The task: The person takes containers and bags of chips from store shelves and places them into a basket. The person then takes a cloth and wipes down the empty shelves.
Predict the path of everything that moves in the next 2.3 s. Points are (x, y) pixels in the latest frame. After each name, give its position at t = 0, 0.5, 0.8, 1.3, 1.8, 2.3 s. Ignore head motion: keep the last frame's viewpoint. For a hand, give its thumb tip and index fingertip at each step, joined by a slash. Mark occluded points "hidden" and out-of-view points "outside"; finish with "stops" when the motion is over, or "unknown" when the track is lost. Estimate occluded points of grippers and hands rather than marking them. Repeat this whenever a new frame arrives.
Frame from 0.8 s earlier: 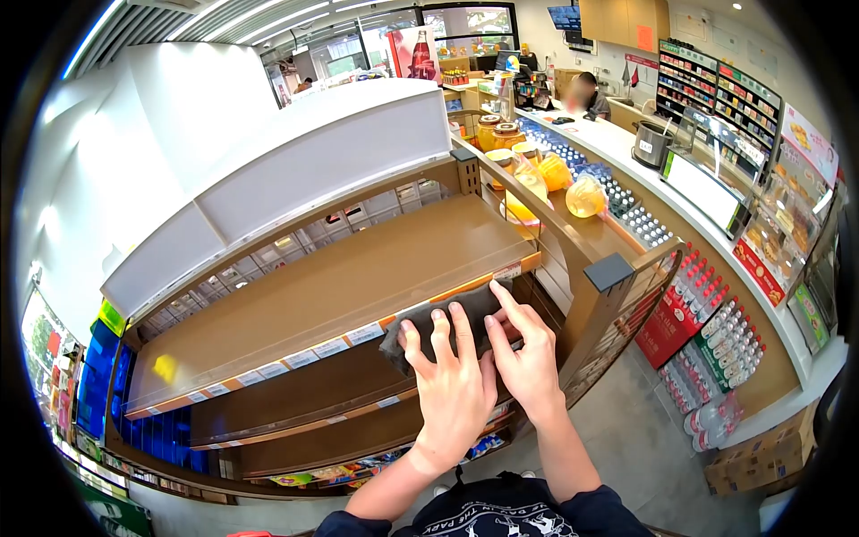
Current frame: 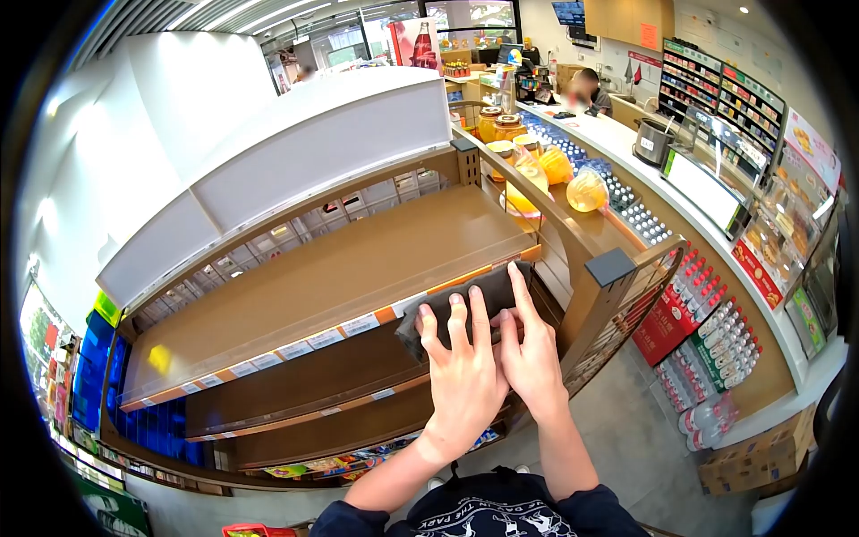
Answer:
dark gray cloth: (462, 307) (475, 301) (482, 295) (476, 300) (481, 300) (477, 344)
left hand: (493, 349)/(476, 297) (504, 347)/(497, 299) (503, 351)/(500, 304) (492, 354)/(492, 307) (488, 357)/(496, 324) (477, 377)/(481, 353)
right hand: (505, 318)/(516, 265) (511, 309)/(531, 260) (507, 304)/(537, 256) (506, 306)/(535, 261) (502, 304)/(517, 273) (494, 343)/(501, 314)

